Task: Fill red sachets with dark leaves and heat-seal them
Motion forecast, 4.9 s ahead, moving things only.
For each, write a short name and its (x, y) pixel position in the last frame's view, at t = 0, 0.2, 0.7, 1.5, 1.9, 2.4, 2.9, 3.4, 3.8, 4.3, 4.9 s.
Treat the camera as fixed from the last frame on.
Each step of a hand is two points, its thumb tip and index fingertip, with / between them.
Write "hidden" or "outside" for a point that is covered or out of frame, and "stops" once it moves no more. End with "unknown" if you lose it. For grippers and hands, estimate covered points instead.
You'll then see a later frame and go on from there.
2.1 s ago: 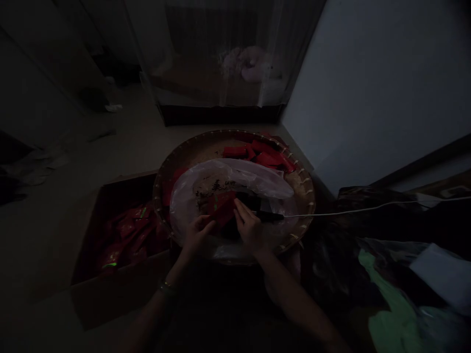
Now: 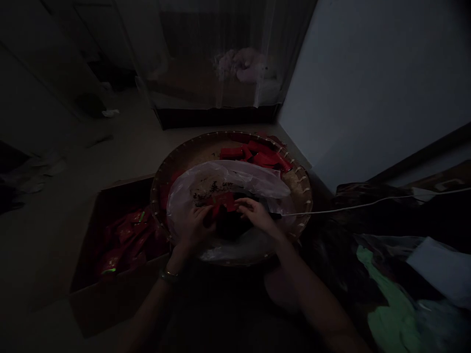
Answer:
right hand: (237, 210)/(231, 205) (237, 234)/(222, 217) (230, 235)/(225, 235) (236, 232)/(222, 220) (237, 228)/(225, 220) (234, 216)/(232, 207) (239, 208)/(235, 204) (235, 219)/(230, 205) (233, 216)/(224, 205) (229, 215)/(221, 213) (229, 222)/(224, 199)

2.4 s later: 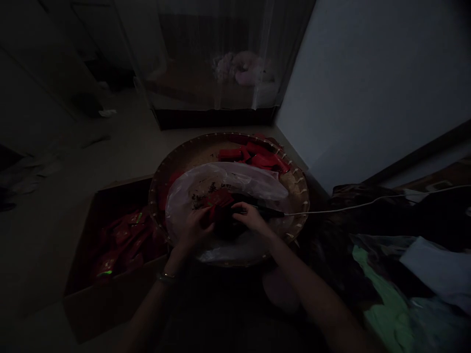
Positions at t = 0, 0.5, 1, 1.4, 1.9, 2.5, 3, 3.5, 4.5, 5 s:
red sachet: (210, 215) (210, 215) (211, 216) (213, 216) (215, 215) (214, 216) (213, 217) (214, 218) (220, 219) (221, 217)
left hand: (212, 222)/(212, 207) (212, 222)/(212, 207) (213, 223)/(215, 209) (215, 224)/(216, 210) (214, 224)/(216, 211) (215, 225)/(215, 210) (215, 225)/(215, 211) (215, 225)/(215, 212) (215, 228)/(213, 221) (216, 228)/(216, 222)
right hand: (232, 216)/(231, 208) (238, 209)/(233, 204) (233, 219)/(229, 206) (232, 217)/(223, 206) (227, 215)/(220, 214) (227, 222)/(223, 199) (226, 218)/(217, 203) (222, 220)/(217, 215) (229, 219)/(226, 201) (231, 202)/(230, 205)

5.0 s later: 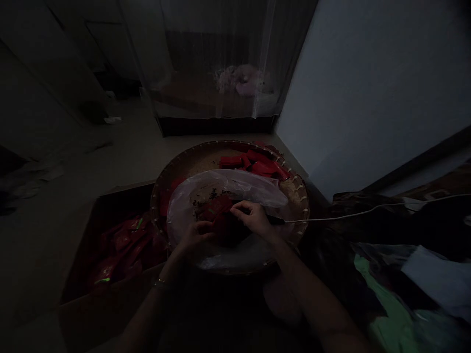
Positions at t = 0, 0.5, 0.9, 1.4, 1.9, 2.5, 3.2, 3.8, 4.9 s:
red sachet: (222, 224) (222, 225) (224, 223) (225, 225) (224, 218) (227, 220) (237, 229) (235, 229) (230, 225)
black corded heat sealer: (269, 219) (269, 219) (269, 219) (269, 219) (269, 219) (263, 214) (261, 217) stops
left hand: (217, 234)/(217, 229) (218, 236)/(218, 228) (218, 234)/(218, 226) (222, 216)/(221, 219) (230, 230)/(228, 227) (234, 231)/(232, 229) (236, 244)/(238, 240) (235, 244)/(239, 238) (225, 238)/(228, 236)
right hand: (232, 209)/(231, 211) (230, 214)/(231, 216) (231, 217)/(232, 202) (229, 217)/(228, 217) (248, 221)/(247, 207) (251, 222)/(248, 207) (246, 218)/(243, 210) (246, 220)/(243, 210) (245, 211)/(242, 209)

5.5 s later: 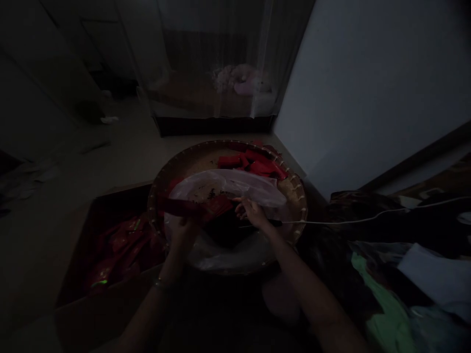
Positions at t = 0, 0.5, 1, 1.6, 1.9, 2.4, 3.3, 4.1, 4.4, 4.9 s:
red sachet: (218, 206) (213, 209) (214, 208) (218, 212) (218, 214) (221, 221) (207, 217) stops
left hand: (200, 216)/(201, 213) (207, 214)/(205, 210) (206, 215)/(203, 207) (209, 217)/(211, 215) (210, 217)/(212, 216) (207, 217)/(210, 212) (212, 222)/(209, 209) stops
right hand: (240, 197)/(232, 203) (220, 205)/(221, 200) (227, 202)/(222, 196) (226, 213)/(228, 212) (224, 216)/(224, 215) (227, 217)/(221, 220) (232, 222)/(223, 213) (216, 227)/(210, 226) (217, 227)/(209, 224) (227, 213)/(224, 209)

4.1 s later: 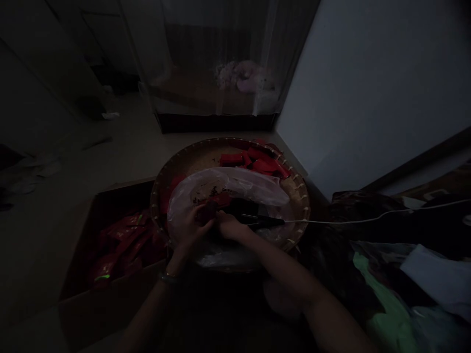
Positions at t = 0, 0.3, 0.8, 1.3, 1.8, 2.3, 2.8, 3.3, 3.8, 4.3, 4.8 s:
red sachet: (206, 215) (207, 215) (207, 214) (208, 215) (216, 217) (220, 219) (218, 223) stops
left hand: (212, 218)/(207, 206) (212, 218)/(206, 206) (213, 218)/(207, 207) (214, 220)/(209, 207) (218, 223)/(216, 209) (221, 226)/(220, 211) (221, 227)/(221, 214) stops
right hand: (218, 225)/(212, 223) (219, 225)/(211, 222) (230, 212)/(226, 208) (232, 224)/(231, 208) (236, 220)/(234, 209) (237, 220)/(227, 212) (234, 220)/(226, 215) (228, 222)/(219, 219) (225, 228)/(217, 215) (227, 220)/(217, 213) (219, 225)/(213, 218)

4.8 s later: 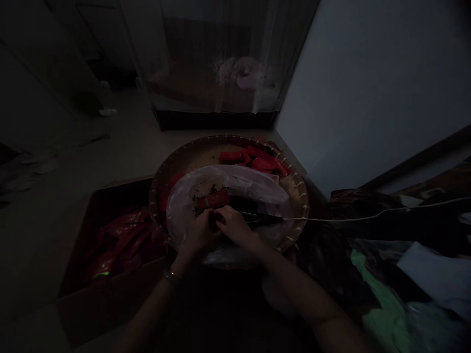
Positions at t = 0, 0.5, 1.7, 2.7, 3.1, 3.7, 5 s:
red sachet: (214, 221) (220, 222) (223, 214) (210, 207) (213, 207) (210, 210) (216, 208)
left hand: (220, 227)/(217, 214) (211, 220)/(214, 212) (224, 222)/(220, 208) (211, 211)/(212, 207) (208, 216)/(209, 201) (204, 211)/(208, 205) (222, 215)/(223, 216)
right hand: (218, 223)/(212, 215) (228, 220)/(223, 215) (228, 209)/(229, 211) (234, 218)/(229, 214) (234, 215)/(225, 208) (223, 221)/(215, 221) (236, 211)/(233, 206)

